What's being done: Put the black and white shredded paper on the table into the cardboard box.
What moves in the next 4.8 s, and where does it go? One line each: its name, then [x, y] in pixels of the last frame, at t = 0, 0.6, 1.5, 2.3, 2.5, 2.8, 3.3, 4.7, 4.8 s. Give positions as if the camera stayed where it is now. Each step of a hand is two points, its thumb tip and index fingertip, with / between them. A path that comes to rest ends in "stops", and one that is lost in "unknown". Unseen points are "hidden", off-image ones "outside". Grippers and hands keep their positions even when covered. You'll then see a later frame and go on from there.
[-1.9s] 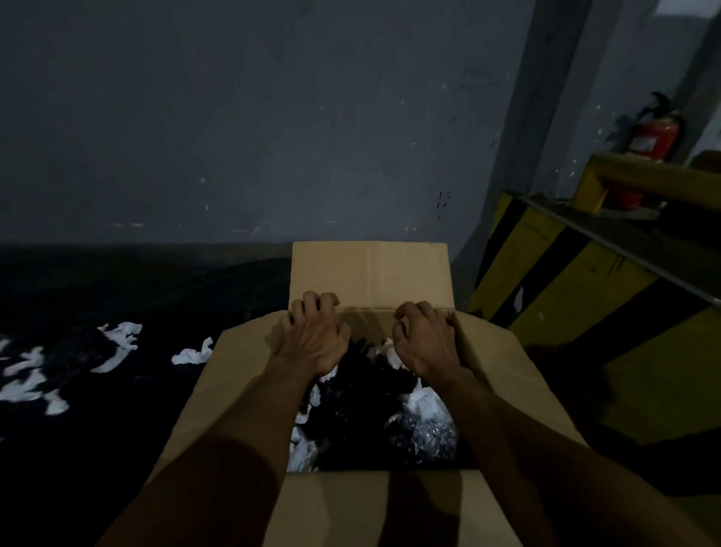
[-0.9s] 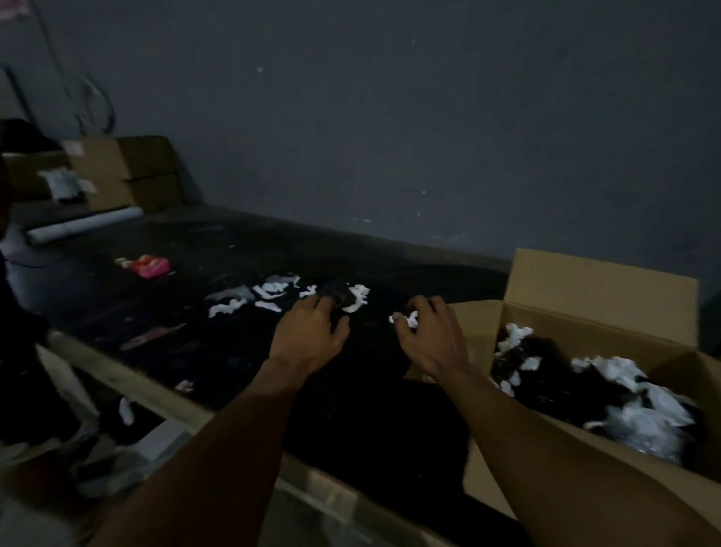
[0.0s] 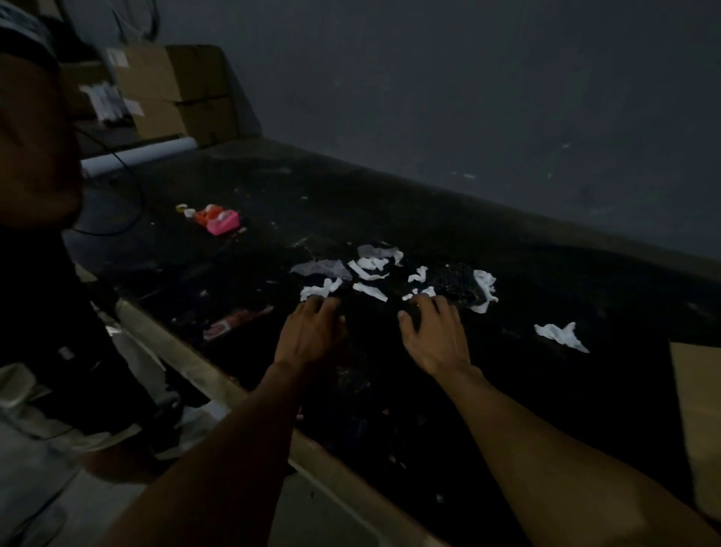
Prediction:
black bubble wrap scrap: [455, 284] [455, 284] [455, 284] [455, 284] [455, 284] [455, 284] [455, 284] [436, 317] [436, 317]
bunch of white paper scraps: [320, 289] [320, 289] [337, 285] [316, 283] [329, 294] [350, 279] [419, 293] [417, 323] [414, 323]
bunch of white paper strips: [370, 267] [370, 267] [370, 276] [363, 287] [370, 290] [397, 300] [456, 318] [444, 349] [443, 348]
left hand: [342, 317]/[336, 306] [331, 296]/[323, 270] [339, 278]/[335, 274] [330, 284]/[322, 282] [331, 287]/[326, 283] [352, 270]/[348, 268] [426, 291]/[424, 282] [416, 319]/[423, 307] [414, 319]/[424, 304]
right hand: [403, 312]/[412, 303] [365, 281]/[373, 263] [366, 266]/[371, 264] [350, 283]/[358, 280] [357, 283]/[363, 289] [385, 287]/[390, 277] [448, 296]/[456, 291] [434, 323]/[442, 331] [433, 327]/[443, 323]

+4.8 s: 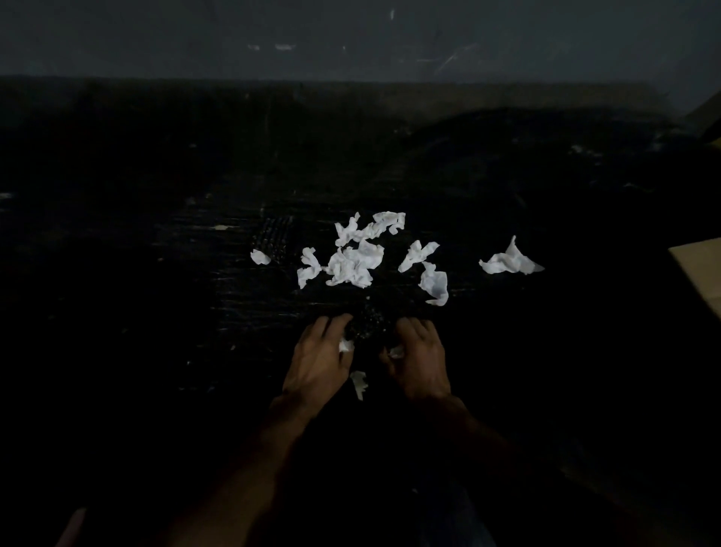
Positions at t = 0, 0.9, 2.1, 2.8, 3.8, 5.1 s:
black bubble wrap scrap: [371, 321] [572, 229] outside outside hidden hidden
bunch of white paper scraps: [345, 345] [487, 243] outside outside hidden hidden
bunch of white paper strips: [395, 352] [598, 286] outside outside hidden hidden
left hand: [347, 350]/[348, 317] [524, 239]/[493, 221] outside outside outside [558, 389]/[494, 356]
right hand: [382, 352]/[392, 338] [587, 247]/[607, 215] outside outside outside [594, 339]/[578, 295]

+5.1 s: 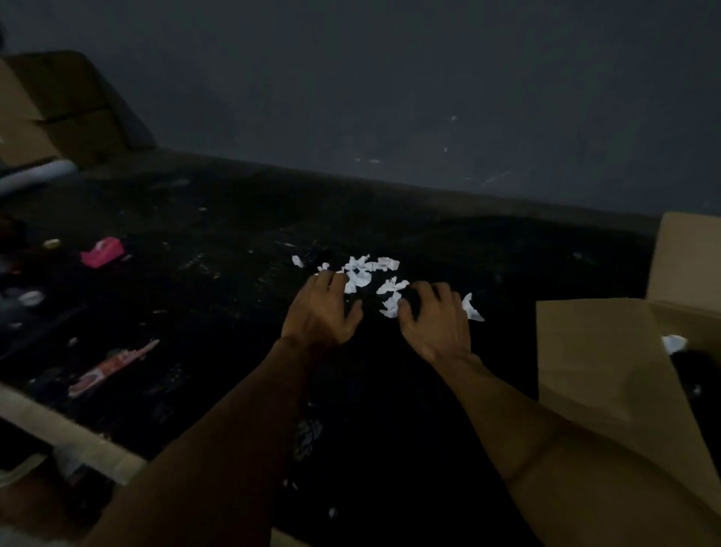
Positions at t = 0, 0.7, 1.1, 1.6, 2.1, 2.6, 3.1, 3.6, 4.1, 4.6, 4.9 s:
clump of crumpled white paper: [354, 279] [354, 279] [357, 276] [363, 282] [342, 307] [341, 297] [344, 274] [321, 243] [307, 253] [339, 256] [367, 251]
crumpled white paper scraps: [470, 308] [470, 308] [456, 305] [456, 300] [384, 305] [389, 285] [394, 287] [377, 258] [371, 269] [384, 273] [400, 274]
left hand: [358, 303]/[340, 285] [359, 281]/[360, 270] [359, 287]/[355, 272] [354, 289]/[357, 284] [334, 308]/[339, 305] [339, 301]/[337, 302] [339, 277]/[344, 269] [325, 242]/[320, 243] [323, 260]/[317, 265] [341, 256]/[343, 246] [368, 250]/[373, 239]
right hand: [402, 301]/[415, 286] [412, 294]/[429, 290] [424, 297]/[439, 290] [439, 301]/[445, 301] [380, 299]/[388, 297] [388, 291]/[392, 289] [380, 285]/[390, 288] [377, 258]/[381, 248] [356, 265]/[374, 265] [377, 273]/[383, 263] [393, 271]/[400, 261]

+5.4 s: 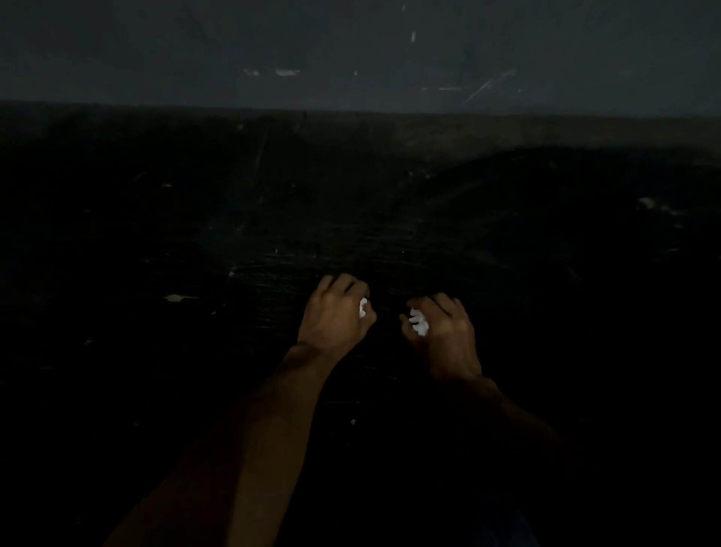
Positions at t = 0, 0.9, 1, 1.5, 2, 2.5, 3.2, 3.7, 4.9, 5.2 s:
clump of crumpled white paper: [363, 308] hidden hidden hidden hidden hidden outside hidden hidden hidden
crumpled white paper scraps: [418, 323] hidden hidden hidden hidden hidden outside outside stops

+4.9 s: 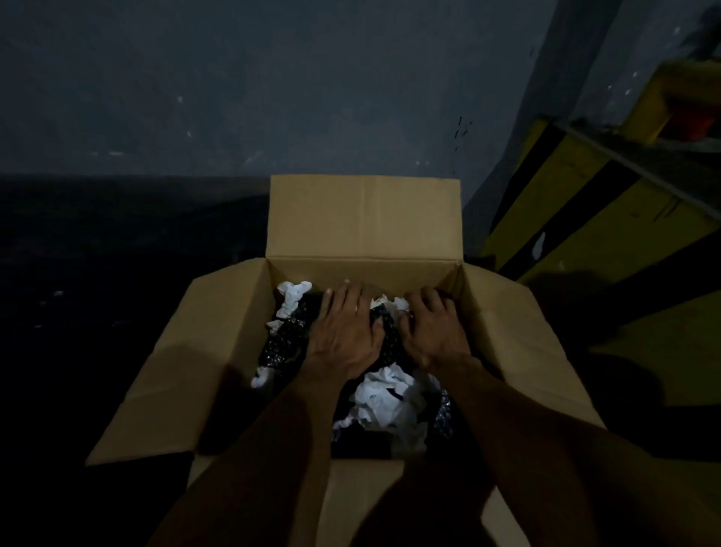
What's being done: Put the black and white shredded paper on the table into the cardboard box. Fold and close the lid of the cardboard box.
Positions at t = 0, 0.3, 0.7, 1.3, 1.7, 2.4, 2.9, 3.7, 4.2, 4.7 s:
left hand: [379, 315]/[366, 289] [365, 348]/[349, 332] [362, 323]/[350, 302] [330, 332]/[311, 298] [330, 338]/[315, 307] [335, 417]/[333, 329] [350, 362]/[337, 295] [355, 365]/[335, 339] [415, 542]/[398, 465] [433, 488]/[415, 472]
right hand: [401, 312]/[407, 297] [394, 328]/[396, 315] [397, 310]/[400, 297] [347, 338]/[368, 304] [350, 332]/[367, 311] [388, 394]/[391, 332] [389, 370]/[409, 300] [430, 352]/[451, 333] [519, 494]/[538, 467] [649, 456]/[674, 465]

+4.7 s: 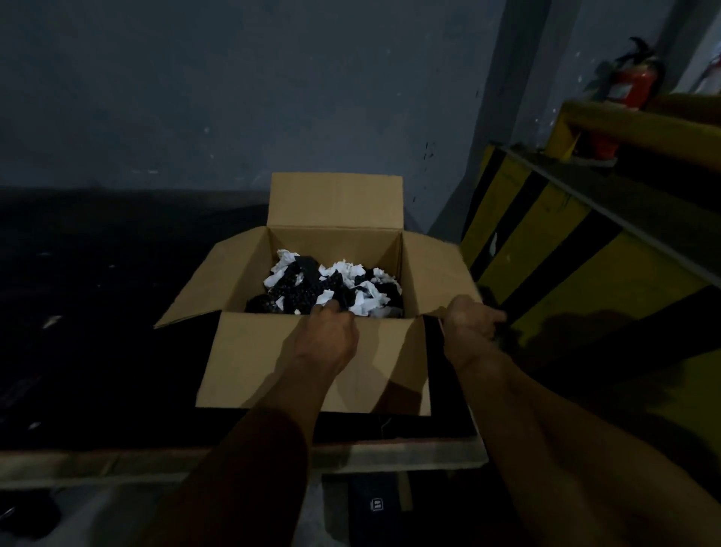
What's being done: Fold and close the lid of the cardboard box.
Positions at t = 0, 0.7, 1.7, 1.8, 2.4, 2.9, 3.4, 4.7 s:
cardboard box: [332, 291] [324, 289] [334, 289] [337, 291] [340, 302] [342, 311] [343, 320] [332, 312]
left hand: [352, 318]/[347, 322] [260, 300]/[251, 290] [277, 283]/[272, 292] [283, 276]/[278, 282] unknown
right hand: [473, 304]/[496, 318] [351, 302]/[359, 294] [361, 294]/[368, 287] [362, 287]/[370, 279] unknown

